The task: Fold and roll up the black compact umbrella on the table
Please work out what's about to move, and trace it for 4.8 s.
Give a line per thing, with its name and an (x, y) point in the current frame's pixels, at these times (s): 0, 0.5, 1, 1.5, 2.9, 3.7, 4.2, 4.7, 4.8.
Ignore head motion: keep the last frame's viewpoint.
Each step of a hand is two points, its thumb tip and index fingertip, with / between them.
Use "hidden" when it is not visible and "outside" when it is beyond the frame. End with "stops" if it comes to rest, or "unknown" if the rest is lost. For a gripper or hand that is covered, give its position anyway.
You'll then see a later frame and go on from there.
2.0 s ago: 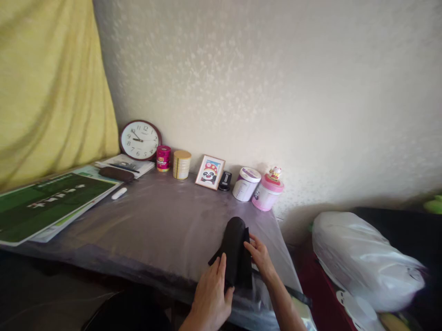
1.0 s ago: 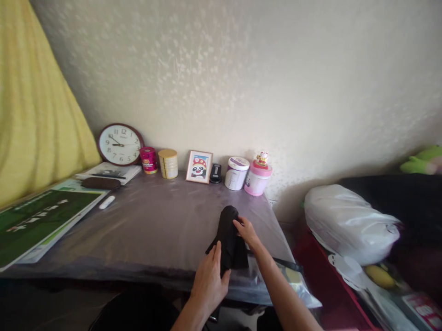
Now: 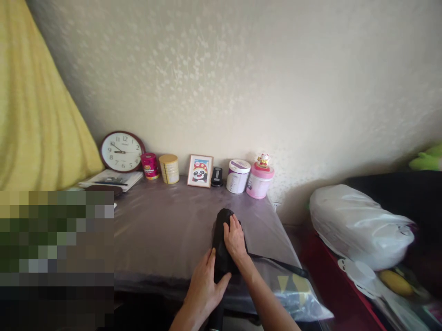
left hand: (225, 272)/(215, 250) (223, 272)/(213, 250) (223, 275)/(215, 252) (221, 274)/(216, 241) (222, 272)/(215, 246) (220, 270)/(213, 246) (224, 277)/(220, 248) (223, 278)/(226, 250) (223, 277)/(227, 250)
right hand: (226, 224)/(229, 217) (223, 223)/(226, 216) (216, 221)/(214, 216) (214, 223)/(209, 220) (243, 221)/(240, 220) (232, 225)/(228, 223) (233, 220)/(234, 219) (222, 225)/(232, 217) (223, 226)/(233, 218)

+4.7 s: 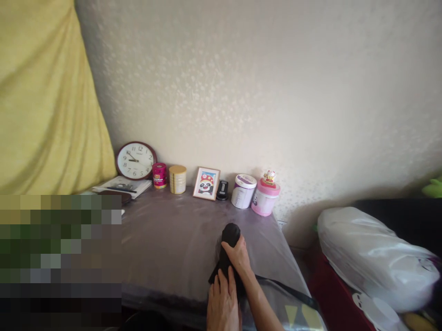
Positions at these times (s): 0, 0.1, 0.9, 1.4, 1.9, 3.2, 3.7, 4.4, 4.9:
black compact umbrella: (229, 260) (229, 260) (233, 262) (249, 260) (246, 259) (249, 260) (263, 255) (260, 258) (259, 261)
left hand: (225, 302)/(230, 269) (226, 301)/(230, 269) (234, 314)/(234, 272) (255, 308)/(257, 299) (236, 312)/(226, 275) (254, 313)/(242, 270) (264, 308)/(250, 257) (257, 306)/(244, 260) (265, 306)/(245, 258)
right hand: (226, 242)/(236, 233) (227, 243)/(237, 235) (232, 246)/(241, 237) (255, 237)/(253, 234) (252, 241)/(249, 238) (255, 245)/(248, 247) (266, 240)/(259, 244) (262, 243)/(254, 247) unknown

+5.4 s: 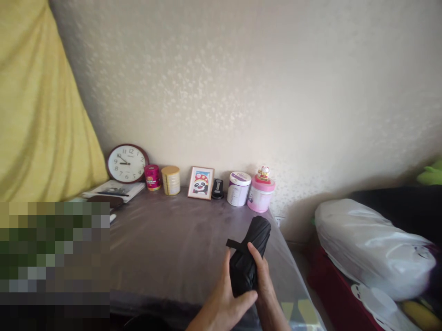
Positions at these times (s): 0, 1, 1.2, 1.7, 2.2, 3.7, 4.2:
black compact umbrella: (249, 257) (239, 264) (238, 263) (237, 263) (238, 268) (233, 264) (230, 262)
left hand: (251, 293)/(231, 250) (224, 295)/(230, 261) (225, 296)/(232, 260) (228, 298)/(237, 267) (227, 305)/(228, 268) (209, 290)/(209, 262) (199, 292)/(208, 253)
right hand: (249, 246)/(243, 246) (238, 262)/(235, 255) (243, 264)/(241, 262) (243, 259)/(243, 260) (232, 256)/(231, 253) (266, 265)/(263, 262) (266, 267)/(262, 264)

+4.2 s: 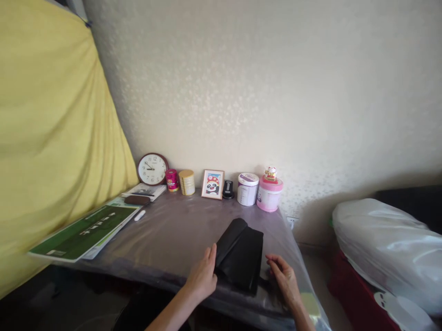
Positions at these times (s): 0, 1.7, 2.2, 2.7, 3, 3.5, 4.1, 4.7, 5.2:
black compact umbrella: (236, 253) (233, 242) (241, 247) (253, 261) (249, 261) (256, 262) (251, 265) stops
left hand: (209, 274)/(217, 244) (221, 278)/(219, 260) (230, 281)/(233, 257) (230, 294)/(233, 263) (229, 295)/(233, 259) (220, 292)/(231, 263) (223, 302)/(231, 260) (222, 311)/(232, 261) (224, 298)/(235, 270)

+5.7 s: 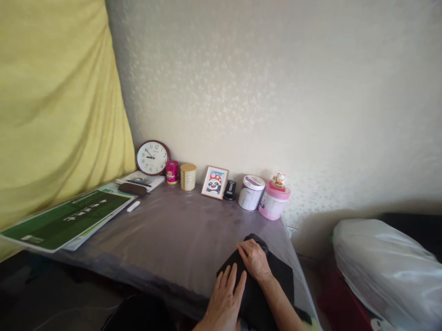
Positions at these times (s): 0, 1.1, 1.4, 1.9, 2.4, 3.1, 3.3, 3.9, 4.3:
left hand: (239, 320)/(245, 272) (230, 329)/(244, 274) (231, 328)/(242, 274) outside/(241, 274) (233, 318)/(234, 268) (248, 320)/(244, 281) (251, 316)/(244, 291) (247, 314)/(246, 278) (245, 311)/(242, 273)
right hand: (240, 245)/(238, 251) (296, 276)/(289, 273) (286, 283)/(285, 284) (257, 253)/(255, 251) (244, 249)/(247, 244) (239, 258)/(233, 259) (239, 257)/(232, 259) (246, 252)/(239, 248) (255, 233)/(250, 235)

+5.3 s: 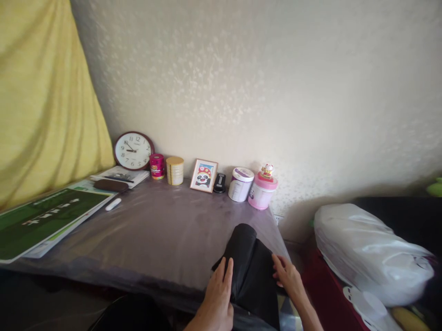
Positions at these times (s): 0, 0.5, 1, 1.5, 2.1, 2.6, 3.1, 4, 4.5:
left hand: (221, 307)/(230, 260) (221, 308)/(230, 260) (223, 316)/(231, 263) (223, 310)/(228, 267) (234, 285)/(236, 272) (231, 295)/(235, 267) (233, 294)/(235, 262) (220, 303)/(230, 257) (219, 304)/(230, 258)
right hand: (274, 257)/(271, 259) (272, 253)/(269, 258) (255, 239)/(251, 239) (238, 234)/(242, 230) (229, 242)/(225, 248) (234, 249)/(227, 246) (245, 227)/(240, 223) (271, 246)/(267, 250) (271, 251)/(270, 261)

